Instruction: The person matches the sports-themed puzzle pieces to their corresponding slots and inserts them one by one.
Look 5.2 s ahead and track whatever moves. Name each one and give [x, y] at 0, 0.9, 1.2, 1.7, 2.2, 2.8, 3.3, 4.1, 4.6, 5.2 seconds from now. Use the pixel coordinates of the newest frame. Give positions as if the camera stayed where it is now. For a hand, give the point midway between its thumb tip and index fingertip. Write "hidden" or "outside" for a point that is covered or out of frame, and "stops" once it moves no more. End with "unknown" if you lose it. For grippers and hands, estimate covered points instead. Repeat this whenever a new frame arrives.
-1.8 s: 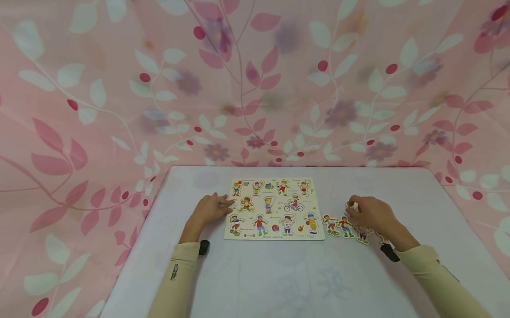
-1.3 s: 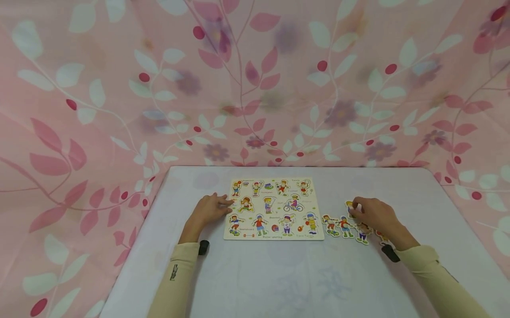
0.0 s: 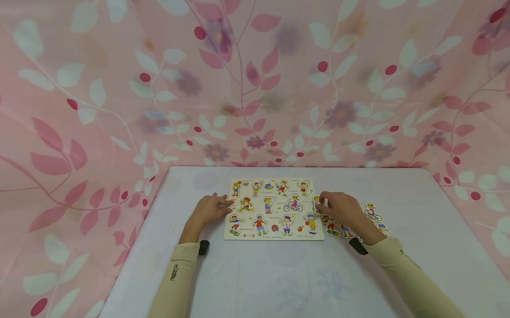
puzzle piece of blond child in purple: [319, 204] [282, 199] [273, 202] [269, 204] stops
right hand: [318, 207] [281, 204] [272, 205] [268, 205] [268, 206] [273, 202] [297, 206] [338, 211] [359, 217] [369, 217]

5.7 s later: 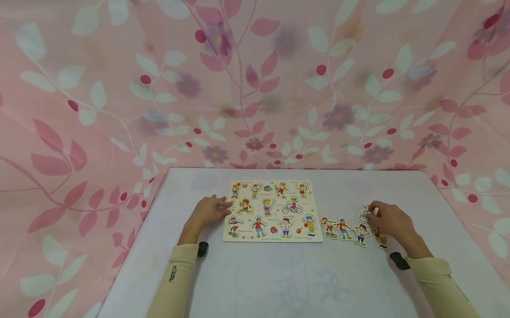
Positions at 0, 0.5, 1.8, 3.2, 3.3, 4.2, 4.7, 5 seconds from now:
cyclist puzzle piece: [367, 214] [355, 207] [301, 204] [291, 206] stops
right hand: [368, 218] [357, 211] [302, 207] [290, 208] [292, 208] [316, 220] [325, 227] [327, 227]

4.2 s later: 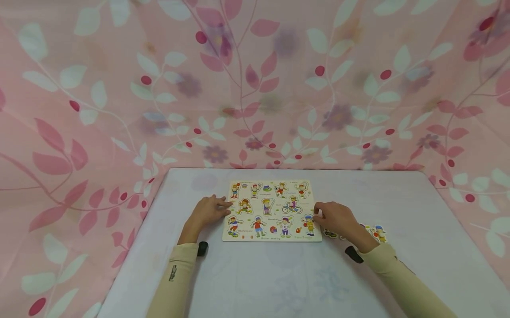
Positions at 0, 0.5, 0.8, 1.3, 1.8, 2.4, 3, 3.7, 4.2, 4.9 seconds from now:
skateboarder puzzle piece: [329, 232] [329, 232] [328, 227] [325, 224] [298, 222] [266, 225] [238, 227] [233, 227] stops
right hand: [315, 219] [324, 226] [326, 227] [323, 223] [297, 222] [264, 224] [238, 227] [232, 226] [233, 226] [262, 229]

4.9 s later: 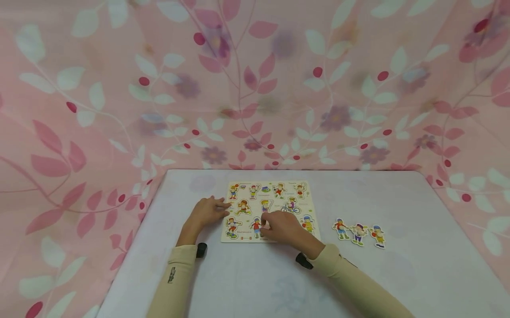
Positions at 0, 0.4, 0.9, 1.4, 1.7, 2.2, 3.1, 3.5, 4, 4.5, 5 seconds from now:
puzzle piece of child in red shirt and blue pants: [340, 230] [340, 230] [340, 230] [340, 230] [340, 230] [340, 230] [341, 228] [341, 227] [323, 222] [295, 220] [272, 222]
right hand: [261, 230] [279, 231] [299, 230] [321, 231] [332, 234] [337, 234] [342, 231] [342, 230] [323, 224] [293, 220] [271, 224]

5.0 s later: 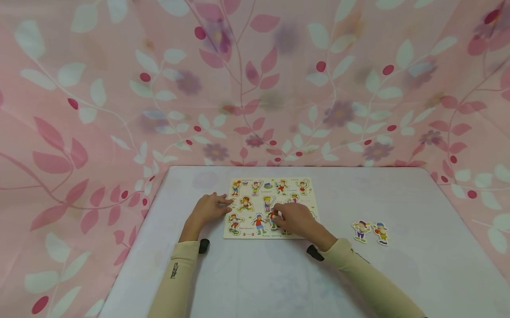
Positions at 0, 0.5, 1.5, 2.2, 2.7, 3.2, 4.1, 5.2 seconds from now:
puzzle piece of child in red shirt and blue pants: [274, 219] [261, 223] stops
puzzle piece of child in white shirt and purple pants: [361, 231] [361, 231] [361, 231] [361, 231] hidden hidden [360, 231] [335, 222]
right hand: [273, 220] [261, 224] [265, 222] [302, 220] [326, 221] [345, 228] [361, 233] [336, 223]

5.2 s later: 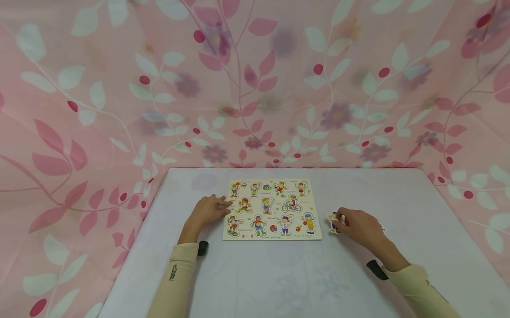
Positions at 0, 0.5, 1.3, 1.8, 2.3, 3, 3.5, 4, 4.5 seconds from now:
puzzle piece of child in white shirt and purple pants: [334, 223] [309, 222] [286, 224] stops
right hand: [335, 224] [310, 223] [286, 226] [284, 227] [288, 226] [324, 225] [350, 230] [371, 233] [382, 237]

